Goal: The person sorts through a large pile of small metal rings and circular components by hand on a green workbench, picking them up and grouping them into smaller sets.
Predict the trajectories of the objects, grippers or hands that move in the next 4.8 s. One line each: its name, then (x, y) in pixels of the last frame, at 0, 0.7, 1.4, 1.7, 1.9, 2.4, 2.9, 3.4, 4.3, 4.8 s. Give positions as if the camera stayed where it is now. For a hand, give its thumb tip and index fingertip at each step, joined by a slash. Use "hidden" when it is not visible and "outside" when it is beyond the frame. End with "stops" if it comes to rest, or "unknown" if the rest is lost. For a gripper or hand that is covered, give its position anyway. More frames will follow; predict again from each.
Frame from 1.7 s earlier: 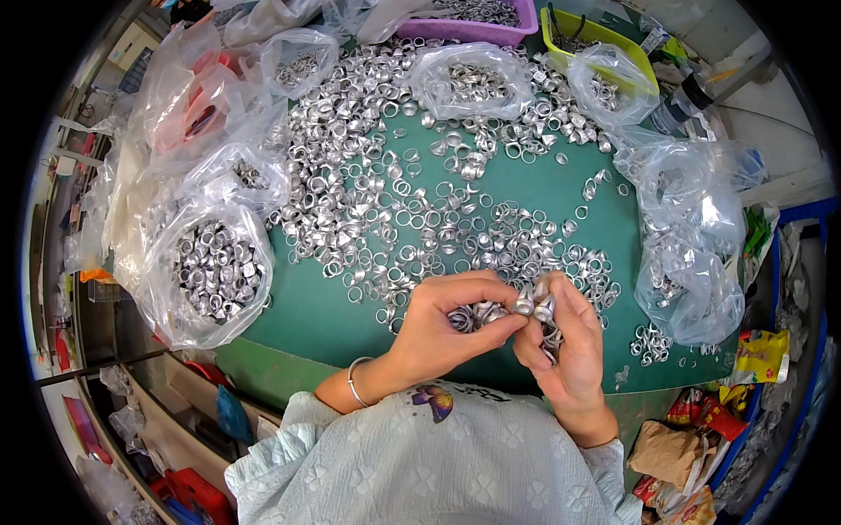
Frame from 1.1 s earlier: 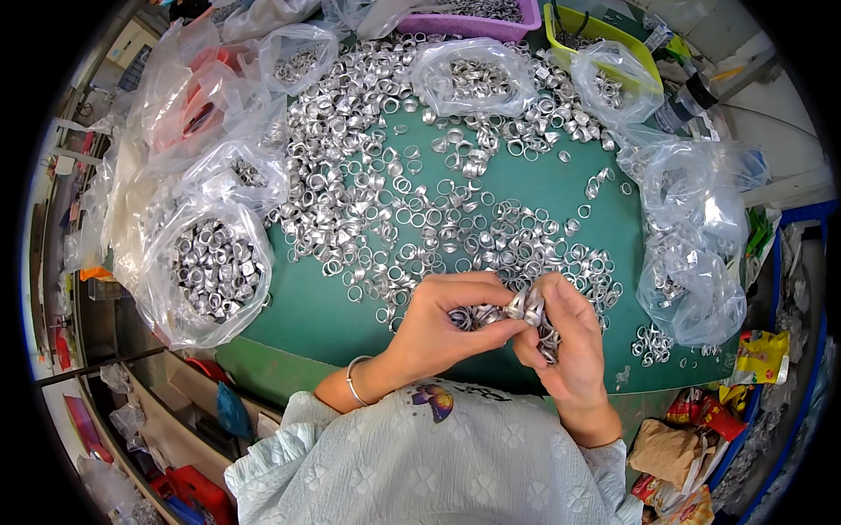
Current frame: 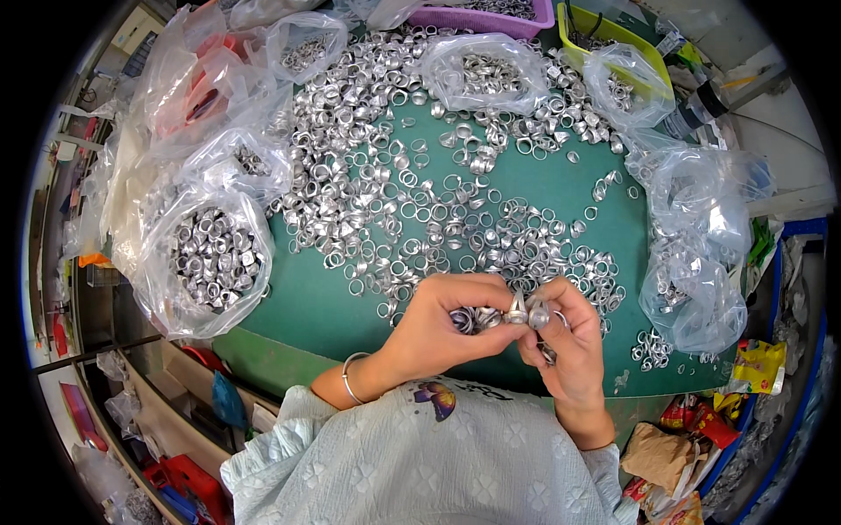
handful of silver rings: (476, 319) (490, 307) (464, 290) (455, 284) (446, 304) (471, 355) (476, 350) (481, 361) (469, 359) (468, 354)
small bunch of silver rings: (545, 337) (531, 309) hidden hidden hidden hidden hidden hidden hidden hidden
silver ring: hidden hidden hidden hidden hidden (572, 316) (532, 353) (519, 365) (542, 332) hidden
left hand: (513, 331)/(521, 317) (507, 316)/(511, 300) (482, 249)/(491, 250) (458, 244)/(476, 251) (451, 269)/(468, 272) (495, 340)/(504, 336) (501, 362)/(511, 347) (509, 376)/(521, 351) (494, 366)/(498, 368) (492, 364)/(498, 362)
right hand: (541, 308)/(534, 311) (542, 282)/(513, 272) (651, 71)/(635, 70) (633, 166)/(622, 153) (566, 322)/(571, 305) (567, 324)/(574, 317) (529, 361)/(534, 356) (517, 375)/(522, 366) (558, 328)/(565, 320) (521, 334)/(556, 304)

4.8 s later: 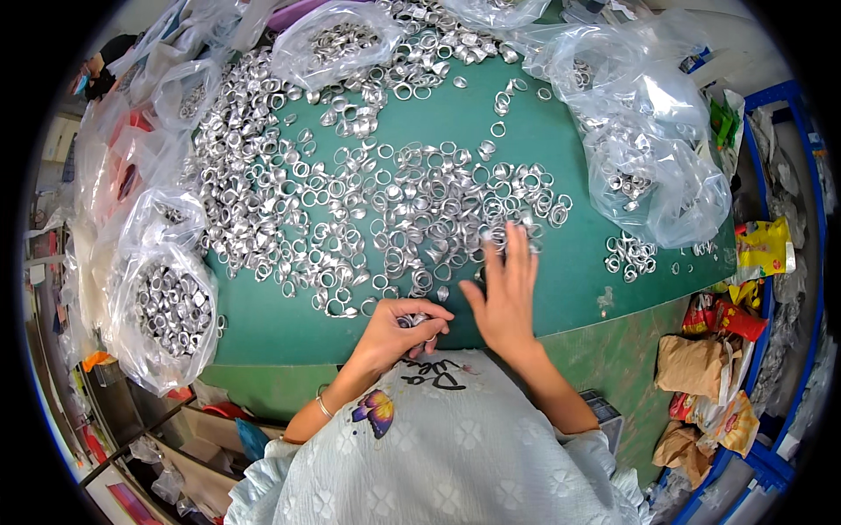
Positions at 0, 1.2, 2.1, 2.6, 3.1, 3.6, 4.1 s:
handful of silver rings: (413, 320) (447, 281) (454, 281) (457, 287) (448, 297) (440, 298) (449, 280)
silver ring: hidden (539, 203) (505, 276) (503, 281) hidden hidden hidden
left hand: (442, 323)/(449, 319) (480, 285)/(486, 279) (490, 283)/(499, 262) (490, 297)/(494, 255) (461, 259)/(471, 268) (457, 279)/(463, 270) (477, 285)/(485, 280)
right hand: (467, 283)/(491, 238) (544, 202)/(548, 195) (502, 289)/(510, 271) (500, 294)/(504, 280) (554, 233)/(574, 205) (540, 256)/(543, 237) (544, 177)/(547, 171)

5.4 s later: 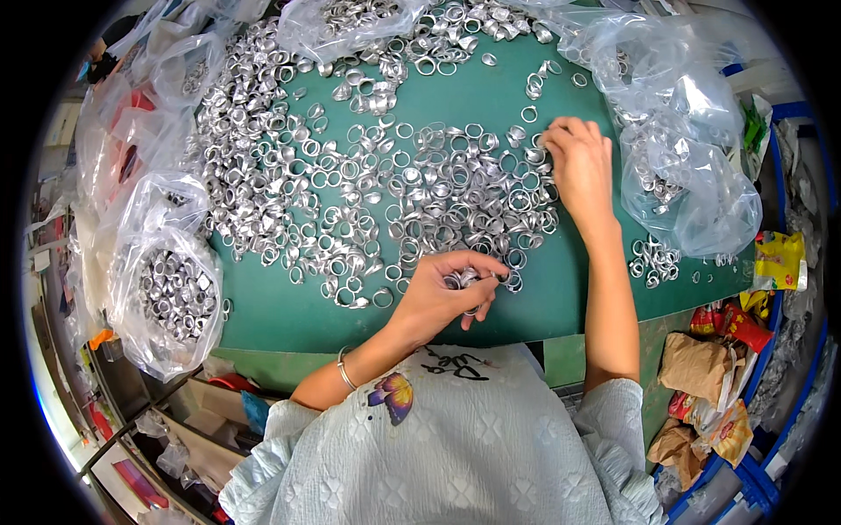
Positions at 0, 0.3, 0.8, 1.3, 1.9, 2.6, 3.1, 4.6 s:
handful of silver rings: (463, 278) (461, 279) (467, 298) (472, 318) (448, 336) (454, 317) (456, 317) (391, 313)
silver ring: hidden hidden (545, 142) (491, 307) hidden hidden hidden hidden
left hand: (492, 282)/(501, 274) (489, 277)/(493, 269) (473, 276)/(483, 268) (491, 320)/(502, 291) (470, 318)/(477, 325) (487, 326)/(495, 298) (487, 332)/(497, 304) (387, 276)/(411, 274)
right hand: (554, 148)/(548, 140) (547, 149)/(540, 142) (554, 149)/(551, 140) (501, 299)/(504, 293) (515, 286)/(528, 267) (495, 309)/(480, 306) (493, 311)/(478, 307) (488, 270)/(478, 285)

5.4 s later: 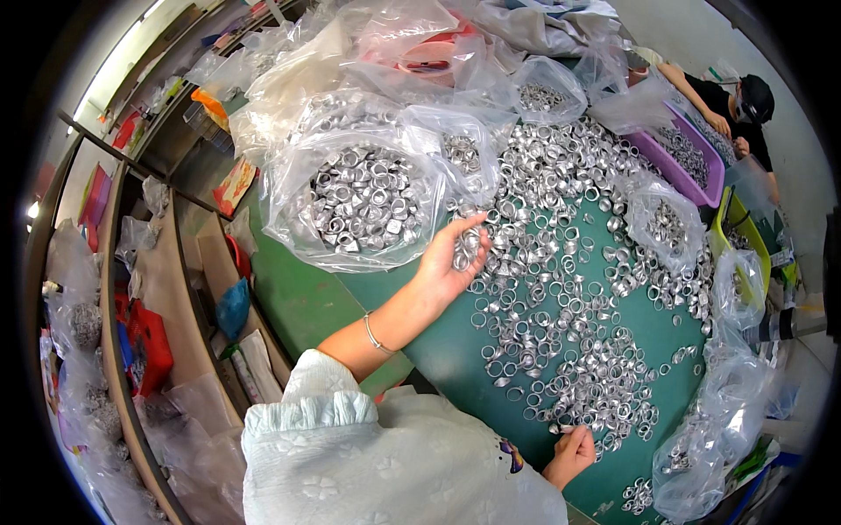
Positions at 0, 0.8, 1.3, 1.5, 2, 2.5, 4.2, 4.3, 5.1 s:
handful of silver rings: (467, 248) (473, 226) (476, 239) (469, 154) (447, 130) hidden hidden hidden hidden
left hand: (473, 219)/(481, 215) (470, 195)/(497, 199) (464, 207)/(487, 207) (452, 139)/(465, 133) (456, 128)/(457, 120) (481, 192)/(488, 166) (460, 197)/(474, 182) (472, 216)/(486, 202) (522, 391)/(535, 385)
right hand: (581, 426)/(564, 434) (592, 421)/(573, 430) (592, 419)/(573, 430) (598, 422)/(578, 433) (599, 420)/(578, 431) (598, 417)/(577, 429) (613, 446)/(606, 440) (609, 447)/(607, 438) (551, 430)/(568, 424)

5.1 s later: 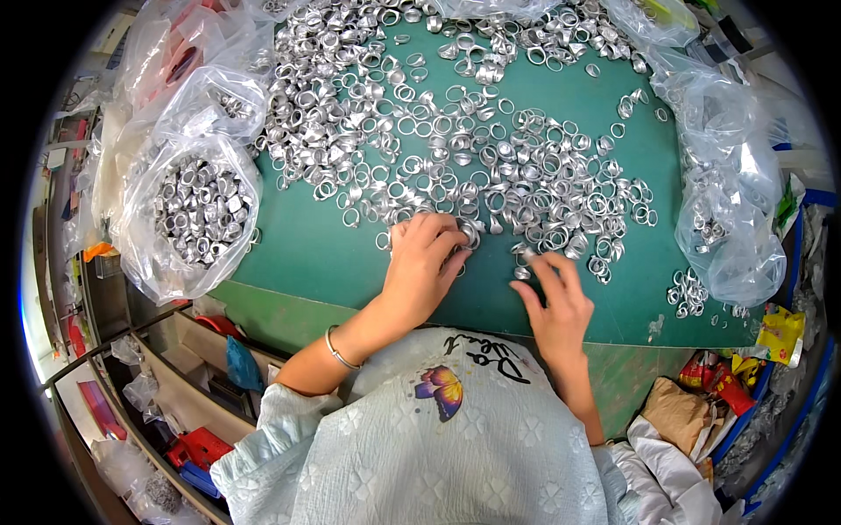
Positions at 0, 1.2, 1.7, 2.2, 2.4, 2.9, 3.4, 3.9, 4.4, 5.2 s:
silver ring: (522, 272) (505, 254) hidden hidden hidden hidden hidden hidden hidden hidden
silver ring: hidden hidden hidden hidden hidden (586, 232) (581, 245) (591, 259) (591, 270) hidden
silver ring: hidden hidden hidden hidden hidden hidden (596, 228) (600, 265) (601, 277) hidden
left hand: (458, 256)/(463, 241) (467, 260)/(476, 246) (526, 234)/(561, 211) (525, 241)/(541, 228) (578, 247)/(587, 237) (570, 241)/(577, 233) (563, 257)/(572, 247) (572, 271)/(585, 263) (572, 279)/(582, 272) (568, 272)/(572, 272)
right hand: (524, 278)/(537, 260) (504, 263)/(511, 251) (614, 254)/(620, 245) (610, 243)/(616, 240) (614, 242)/(620, 239) (597, 237)/(608, 235) (607, 234)/(613, 226) (607, 271)/(599, 259) (602, 278)/(599, 264) (578, 267)/(590, 252)

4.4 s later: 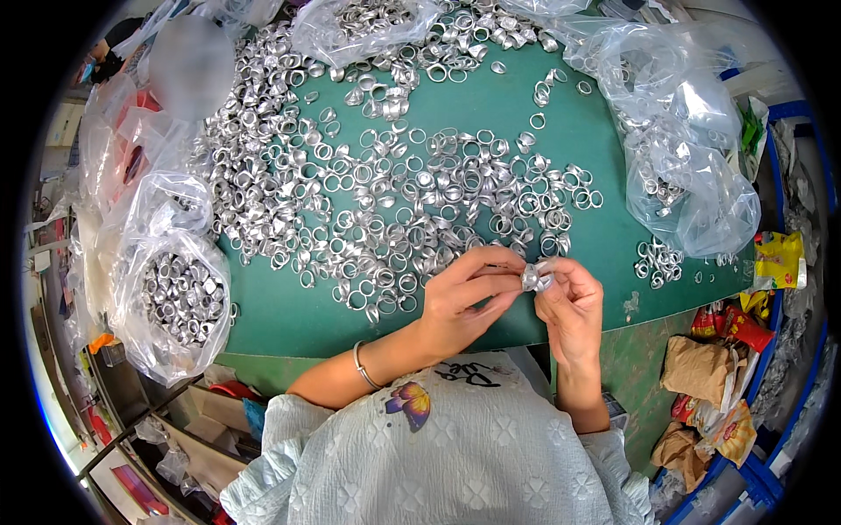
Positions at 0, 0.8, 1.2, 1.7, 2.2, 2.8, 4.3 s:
silver ring: hidden hidden hidden hidden (568, 267) (564, 286) hidden
left hand: (514, 290)/(519, 282) (510, 283)/(515, 282) (518, 273)/(526, 259) (536, 257)/(550, 235) (556, 291)/(564, 252) (552, 308)/(574, 266) (531, 294)/(539, 267)
right hand: (544, 282)/(539, 268) (519, 276)/(530, 257) (585, 277)/(580, 263) (570, 257)/(580, 243) (571, 271)/(568, 257) (567, 287)/(567, 274) (602, 288)/(593, 282)

